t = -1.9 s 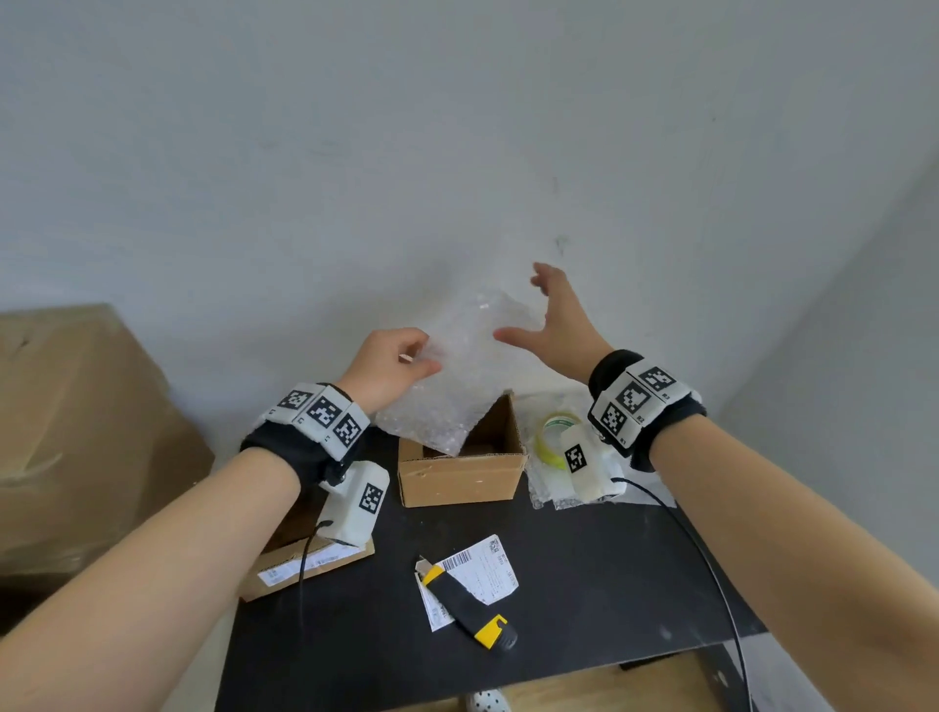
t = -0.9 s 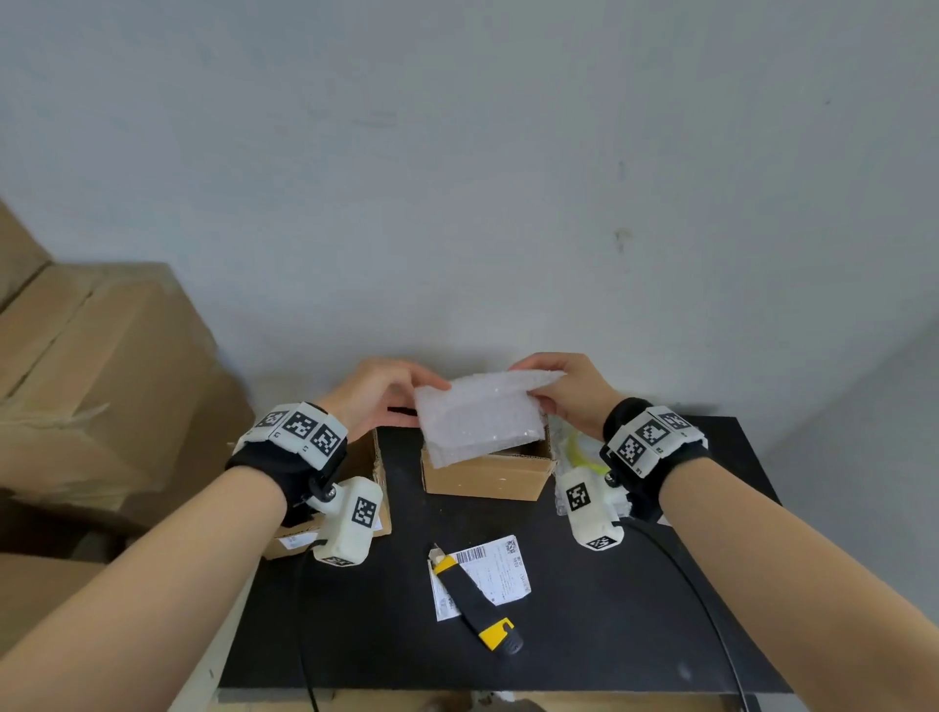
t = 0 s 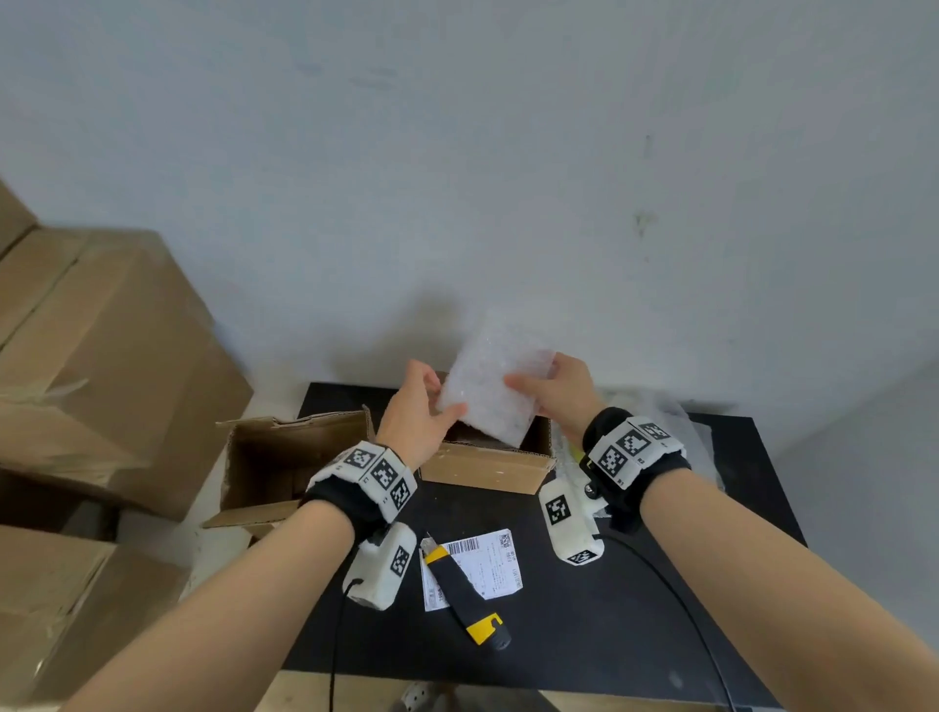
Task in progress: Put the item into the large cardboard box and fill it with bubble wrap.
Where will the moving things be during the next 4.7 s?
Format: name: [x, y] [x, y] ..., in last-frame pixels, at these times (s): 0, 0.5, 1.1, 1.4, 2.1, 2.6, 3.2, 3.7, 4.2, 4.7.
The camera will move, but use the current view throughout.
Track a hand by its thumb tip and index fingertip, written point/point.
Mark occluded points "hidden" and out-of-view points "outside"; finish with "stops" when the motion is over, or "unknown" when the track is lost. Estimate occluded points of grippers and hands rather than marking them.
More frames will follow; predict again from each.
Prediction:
folded bubble wrap sheet: [496, 379] [499, 393] [463, 411] [449, 415] [441, 432] [464, 429] [447, 421] [458, 425] [459, 427] [465, 432]
left hand: [460, 398]/[439, 381] [432, 434]/[429, 430] [426, 471]/[416, 425] [428, 472]/[413, 423] [426, 474]/[417, 424] [441, 477]/[461, 417] [451, 476]/[463, 432] [448, 464]/[450, 425] [432, 483]/[424, 469] [448, 473]/[440, 449]
right hand: [508, 379]/[515, 364] [516, 387]/[509, 365] [487, 402]/[467, 396] [470, 408]/[452, 399] [445, 435]/[451, 429] [486, 452]/[488, 436] [461, 452]/[484, 443] [498, 449]/[511, 438] [499, 453]/[508, 442] [515, 456]/[524, 454]

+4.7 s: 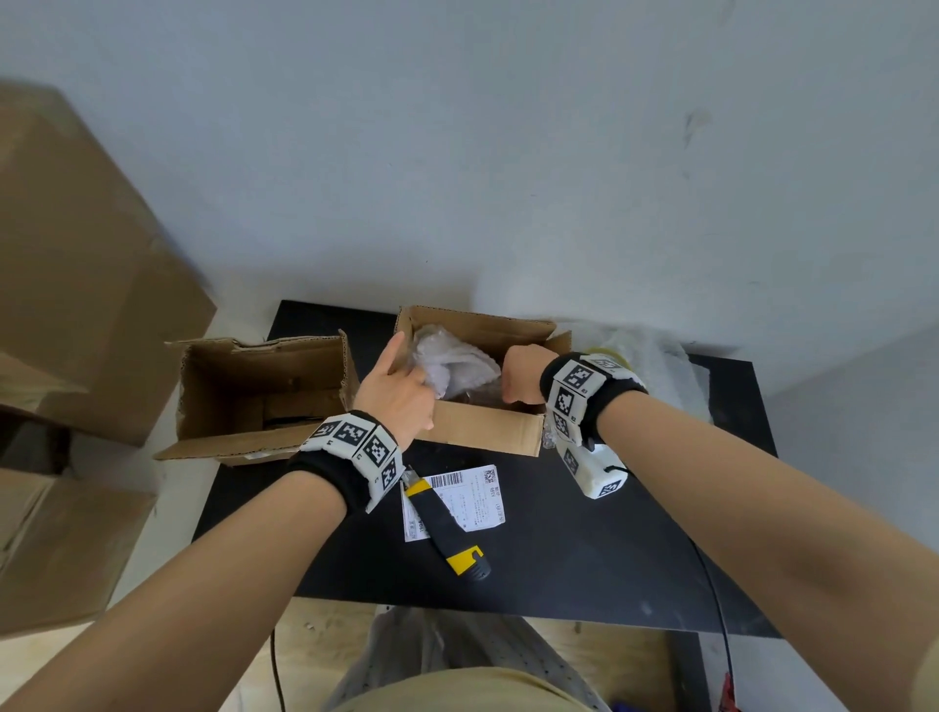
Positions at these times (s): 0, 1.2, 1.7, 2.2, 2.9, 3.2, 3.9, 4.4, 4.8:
folded bubble wrap sheet: [452, 364] [420, 358] [467, 353] [421, 357] stops
small bubble wrap sheet: [650, 364] [650, 364] [650, 364] [650, 364] [650, 364] [655, 370] [685, 372] [679, 383] [675, 387]
yellow-green tape roll: [606, 364] [606, 364] [606, 364] [606, 364] [606, 364] [606, 364] [600, 372] [561, 375] [561, 375]
left hand: [433, 410]/[426, 382] [430, 409]/[398, 348] [467, 366]/[456, 344] [610, 402]/[615, 385] [603, 450]/[602, 427] [598, 463]/[596, 437] [631, 405]/[628, 399] [614, 396]/[630, 378] [615, 377]/[638, 365]
right hand: [507, 394]/[516, 392] [429, 377]/[420, 368] [488, 351]/[488, 341] [658, 403]/[658, 391] [647, 431]/[655, 382] [659, 411]/[654, 402] [665, 376]/[665, 382] [679, 376]/[681, 381] [671, 373]/[675, 389]

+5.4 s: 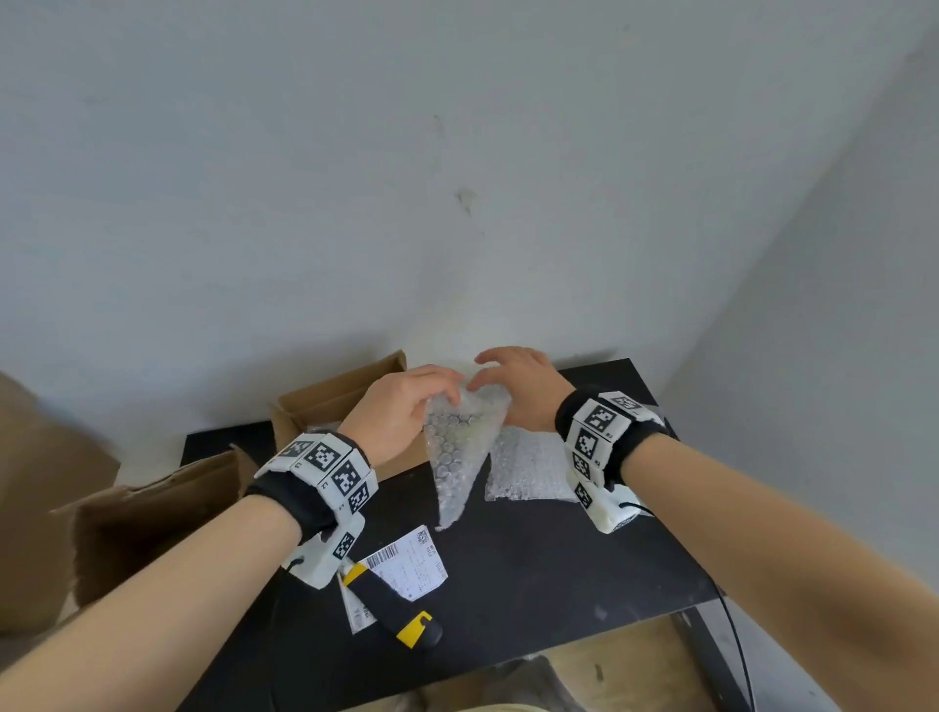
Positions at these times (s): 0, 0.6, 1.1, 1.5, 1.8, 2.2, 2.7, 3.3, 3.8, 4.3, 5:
small bubble wrap sheet: [462, 433] [423, 397] [395, 404] [378, 413] [369, 415] [375, 413] [375, 388] [385, 396] [400, 418] [391, 427] [393, 409]
left hand: [418, 398]/[452, 406] [426, 412]/[416, 369] [385, 374]/[377, 370] [344, 410]/[370, 393] [361, 413]/[337, 387] [358, 413]/[354, 397] [357, 397]/[345, 379] [386, 465]/[390, 431] [383, 466]/[386, 443] [381, 472]/[374, 446] [377, 469]/[370, 447]
right hand: [486, 413]/[465, 384] [468, 369]/[467, 364] [414, 383]/[423, 386] [398, 388]/[393, 385] [386, 387]/[392, 373] [378, 404]/[386, 389] [377, 376]/[377, 381] [395, 390]/[376, 355] [427, 436]/[413, 413] [396, 424]/[391, 417] [370, 453]/[392, 428]

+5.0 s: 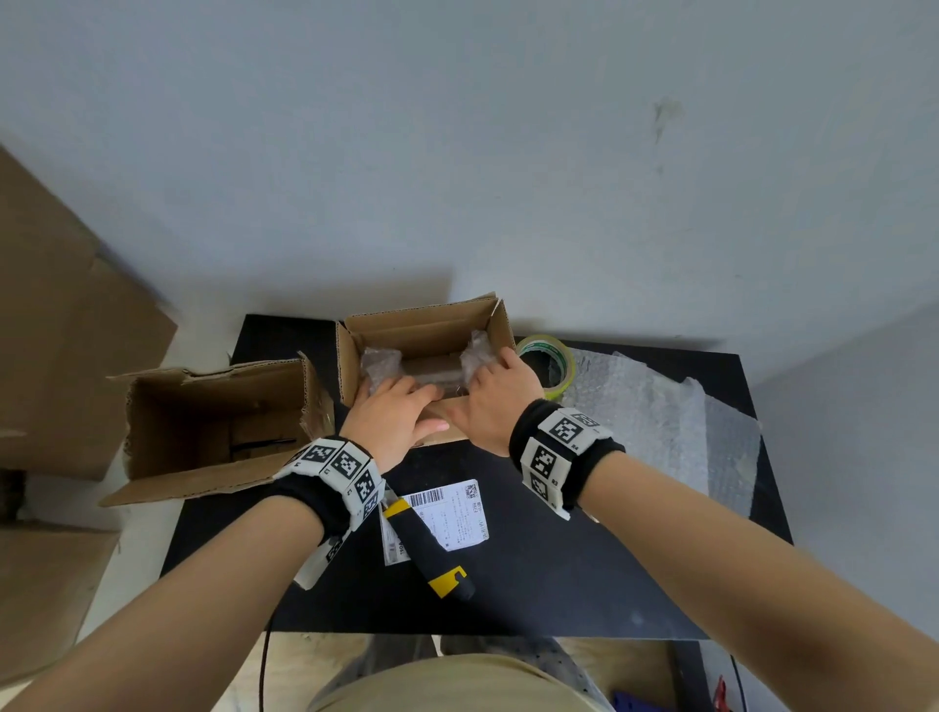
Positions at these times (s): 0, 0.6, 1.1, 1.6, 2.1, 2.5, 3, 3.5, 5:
ragged-edged bubble wrap sheet: [640, 414] [640, 414] [640, 414] [640, 414] [640, 414] [648, 421] [647, 422] [676, 412] [661, 380]
left hand: [446, 416]/[440, 387] [439, 411]/[403, 375] [441, 394]/[413, 361] [525, 406]/[533, 383] [623, 458]/[621, 434] [616, 484]/[622, 437] [609, 462]/[618, 449] [660, 426]/[653, 410] [650, 387]/[643, 373]
right hand: [446, 401]/[468, 374] [447, 400]/[474, 364] [450, 389]/[469, 367] [559, 406]/[574, 376] [675, 471]/[686, 442] [658, 484]/[660, 441] [665, 473]/[654, 464] [700, 411]/[686, 406] [672, 383]/[664, 382]

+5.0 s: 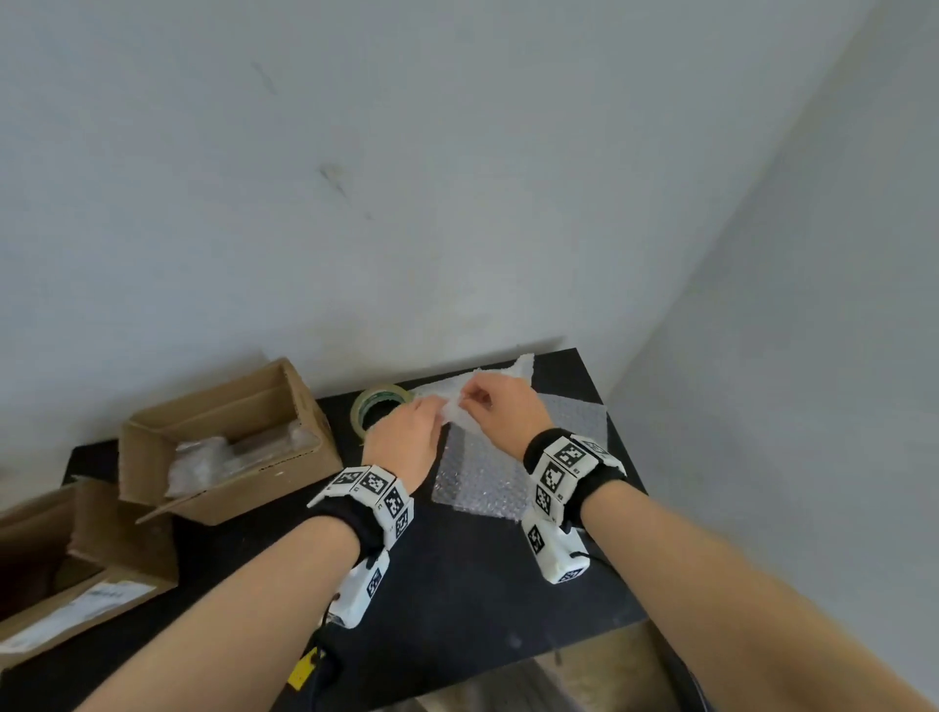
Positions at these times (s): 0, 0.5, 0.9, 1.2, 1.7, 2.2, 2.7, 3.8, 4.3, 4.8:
ragged-edged bubble wrap sheet: [455, 396] [380, 375] [280, 443] [199, 465] [200, 431] [181, 421] [147, 382] [127, 383] [138, 436] [184, 405]
left hand: [442, 406]/[443, 394] [343, 360]/[355, 343] [217, 419]/[231, 436] [145, 420]/[176, 447] [134, 412]/[121, 378] [110, 395]/[106, 351] [141, 388]/[141, 340] [82, 417]/[101, 394] [99, 419]/[106, 387] [169, 448]/[180, 439]
right hand: [463, 396]/[461, 397] [418, 331]/[429, 321] [392, 383]/[414, 362] [309, 436]/[339, 436] [271, 415]/[271, 410] [275, 408]/[271, 371] [182, 349]/[181, 337] [222, 395]/[176, 385] [144, 393]/[189, 395] [234, 381]/[239, 374]

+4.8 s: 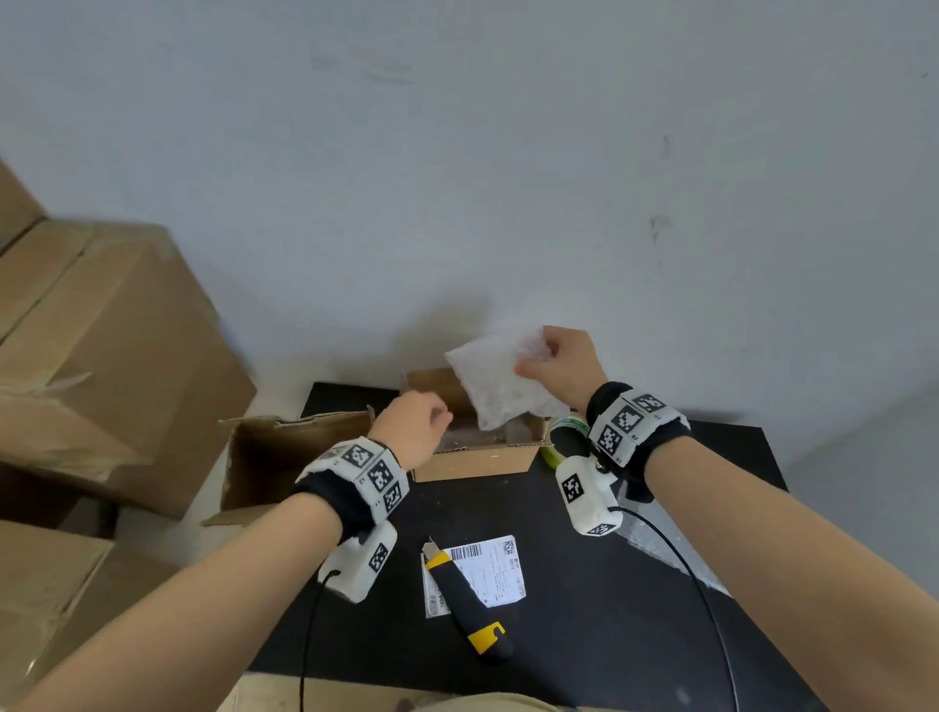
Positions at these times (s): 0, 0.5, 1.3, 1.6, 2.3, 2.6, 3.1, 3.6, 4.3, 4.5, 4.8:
ragged-edged bubble wrap sheet: [502, 377] [461, 410] [455, 419] [471, 417] [469, 415] [462, 420] [469, 415] [430, 411] stops
square bubble wrap sheet: [668, 539] [668, 539] [668, 539] [668, 539] [668, 539] [668, 539] [668, 539] [668, 539] [668, 539] [785, 503] [776, 500]
left hand: [452, 407]/[449, 402] [464, 460]/[458, 442] [466, 466]/[438, 396] [475, 470]/[472, 413] [475, 468]/[459, 409] [475, 463]/[448, 418] [476, 461]/[449, 415] [540, 413]/[543, 396] [683, 537]/[684, 508] [679, 558]/[685, 514] [675, 540]/[678, 527]
right hand: [521, 369]/[536, 365] [474, 410]/[466, 405] [466, 433]/[451, 401] [504, 421]/[492, 417] [487, 434]/[478, 415] [499, 439]/[485, 411] [493, 421]/[493, 413] [574, 423]/[579, 407] [738, 555]/[734, 525] [732, 575]/[729, 524] [729, 574]/[721, 540]

